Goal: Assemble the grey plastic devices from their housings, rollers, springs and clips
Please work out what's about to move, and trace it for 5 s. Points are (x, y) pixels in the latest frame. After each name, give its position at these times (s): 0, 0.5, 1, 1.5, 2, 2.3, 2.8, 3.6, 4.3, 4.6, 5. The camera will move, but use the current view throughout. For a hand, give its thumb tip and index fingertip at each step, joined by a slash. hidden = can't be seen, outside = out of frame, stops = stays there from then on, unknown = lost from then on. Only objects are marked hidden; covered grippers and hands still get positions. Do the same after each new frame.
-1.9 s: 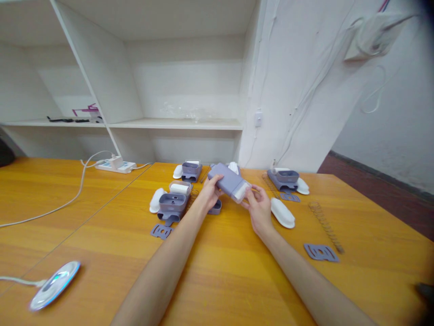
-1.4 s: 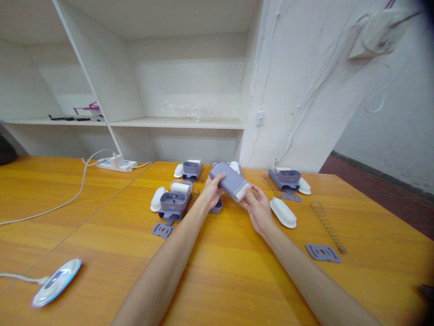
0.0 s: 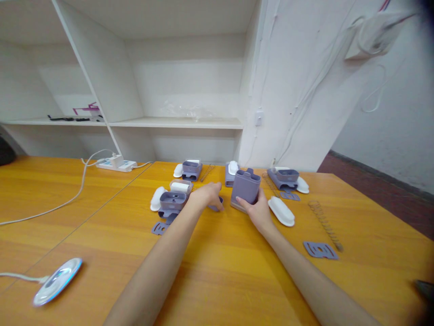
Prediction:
grey housing with clear roller cover: (245, 190) (235, 200) (232, 213) (234, 213) (240, 210) stops
white oval brush: (281, 211) (281, 211) (281, 211) (281, 211) (281, 212) (273, 204) (238, 199) (240, 200) stops
grey oval end cap: (216, 205) (216, 189) (214, 188) stops
left hand: (223, 210)/(220, 193) (219, 196)/(223, 192) (224, 184)/(229, 182) (228, 206)/(236, 196) (230, 225)/(230, 201) (231, 222)/(233, 197) (236, 224)/(232, 187) (237, 221)/(236, 197) (235, 219)/(232, 193) (239, 220)/(235, 196) (238, 220)/(236, 196)
right hand: (238, 197)/(248, 185) (241, 209)/(241, 193) (246, 223)/(228, 203) (249, 229)/(230, 200) (276, 206)/(273, 196) (271, 207)/(266, 192) (242, 206)/(234, 192) (243, 208)/(242, 192) (243, 207)/(245, 197) stops

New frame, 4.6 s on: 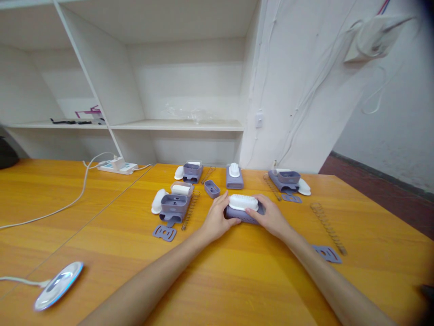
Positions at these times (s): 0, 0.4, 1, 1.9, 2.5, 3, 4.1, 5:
grey housing with clear roller cover: (243, 213) (243, 214) (245, 214) (246, 218) (249, 219) (246, 207) stops
long metal coil spring: (328, 228) (328, 228) (328, 228) (328, 228) (329, 228) hidden (271, 214) (277, 223)
grey slotted clip plate: (325, 254) (325, 254) (325, 254) (325, 254) (325, 254) (325, 254) (245, 219) (248, 221)
left hand: (241, 222)/(236, 198) (240, 222)/(237, 198) (246, 224)/(236, 197) (221, 199)/(221, 190) (244, 227)/(241, 201) (271, 254)/(271, 230) (239, 218)/(238, 216) (247, 222)/(245, 217)
right hand: (247, 209)/(249, 199) (244, 210)/(247, 198) (250, 205)/(251, 197) (266, 201)/(258, 197) (313, 207)/(316, 201) unknown

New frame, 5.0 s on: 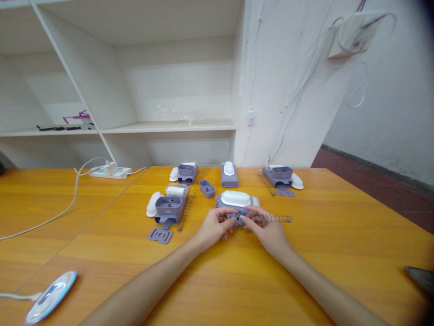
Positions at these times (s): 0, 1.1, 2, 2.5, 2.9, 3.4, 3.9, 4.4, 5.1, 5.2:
long metal coil spring: (268, 218) (268, 220) (261, 225) (261, 232) (252, 227) (250, 217) (242, 208) (257, 219) (255, 215) (252, 213)
grey slotted clip plate: (237, 218) (235, 218) (234, 220) (234, 221) (233, 223) (235, 227) (234, 227) (234, 231) (235, 227) (236, 226)
left hand: (240, 220)/(239, 214) (234, 215)/(234, 210) (238, 222)/(235, 212) (239, 222)/(237, 210) (237, 221)/(235, 209) (238, 229)/(240, 214) (236, 228)/(238, 213) (239, 233)/(244, 221) (239, 227)/(240, 213) (239, 226)/(240, 213)
right hand: (243, 218)/(244, 211) (243, 222)/(242, 215) (239, 227)/(239, 219) (240, 226)/(238, 218) (238, 225)/(237, 218) (236, 223)/(236, 220) (238, 232)/(232, 223) (237, 231)/(232, 224) (238, 232)/(233, 221) (237, 232)/(233, 220)

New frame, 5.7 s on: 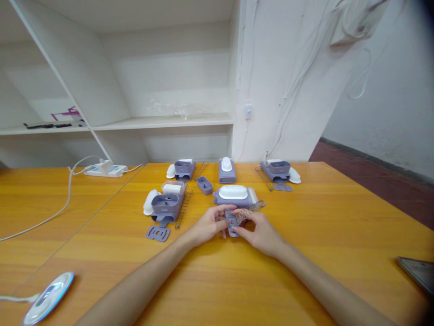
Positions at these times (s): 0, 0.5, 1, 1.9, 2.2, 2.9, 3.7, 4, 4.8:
long metal coil spring: (250, 212) (251, 211) (250, 210) (252, 204) (247, 215) (250, 203) (244, 205) (244, 200) (228, 202)
grey slotted clip plate: (233, 224) (233, 223) (232, 223) (234, 223) (233, 220) (236, 222) (242, 235) (237, 226) (231, 214)
left hand: (236, 223)/(236, 209) (235, 222)/(237, 208) (236, 222)/(237, 208) (240, 238)/(237, 208) (239, 236)/(237, 208) (239, 230)/(237, 209) (247, 250)/(243, 209) (241, 237)/(236, 204) (234, 227)/(223, 192)
right hand: (234, 228)/(230, 218) (234, 227)/(230, 219) (234, 227)/(230, 217) (237, 217)/(233, 214) (235, 223)/(235, 216) (243, 213)/(246, 198) (242, 216)/(246, 197) (240, 217)/(244, 198) (237, 220)/(237, 202)

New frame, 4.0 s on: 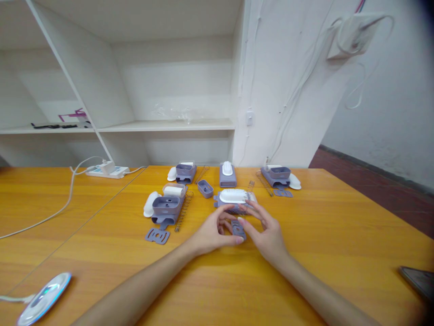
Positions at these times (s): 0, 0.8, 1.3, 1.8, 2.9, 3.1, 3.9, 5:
grey oval end cap: (205, 188) (205, 188) (205, 188) (205, 188) (205, 188) (205, 188) (205, 197) (232, 219)
long metal coil spring: (245, 204) (230, 205) (229, 203) (230, 193) (248, 210) (251, 217) (267, 218) (269, 224)
grey slotted clip plate: (238, 230) (232, 217) (232, 218) (233, 219) (232, 233) (234, 239) (291, 223) (296, 235)
left hand: (242, 241)/(237, 208) (235, 231)/(225, 195) (234, 230)/(224, 195) (234, 229)/(224, 196) (233, 232)/(237, 231) (235, 240)/(236, 237) (213, 208)/(205, 203) (230, 228)/(232, 210)
right hand: (241, 221)/(246, 201) (238, 224)/(238, 205) (238, 223)/(239, 205) (239, 224)/(239, 206) (254, 214)/(262, 198) (254, 213)/(251, 200) (250, 212)/(250, 214) (245, 217)/(244, 211)

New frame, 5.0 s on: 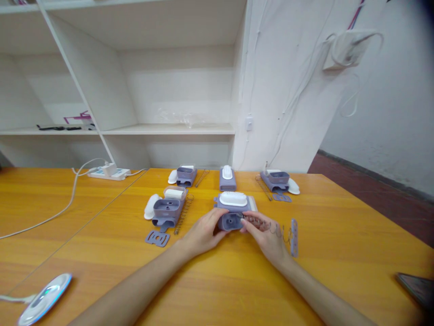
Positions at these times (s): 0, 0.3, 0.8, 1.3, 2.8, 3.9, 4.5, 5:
grey oval end cap: (231, 222) (233, 224) (238, 229) (237, 229) (237, 229) (237, 226) (212, 209) (209, 210)
long metal coil spring: (267, 227) (269, 219) (255, 211) (249, 211) (238, 218) (251, 217) (233, 203) (230, 211)
grey slotted clip plate: (294, 238) (295, 218) (270, 198) (257, 197) (237, 208) (265, 208) (251, 199) (248, 212)
left hand: (229, 231)/(231, 214) (232, 237)/(233, 217) (238, 242)/(239, 221) (239, 243)/(239, 222) (239, 243)/(240, 222) (237, 237)/(235, 215) (208, 197)/(214, 200) (206, 196)/(214, 200)
right hand: (244, 220)/(243, 214) (244, 218)/(244, 220) (242, 217)/(244, 223) (240, 220)/(241, 222) (238, 228)/(236, 227) (241, 224)/(240, 214) (246, 217)/(250, 194) (241, 221)/(246, 196)

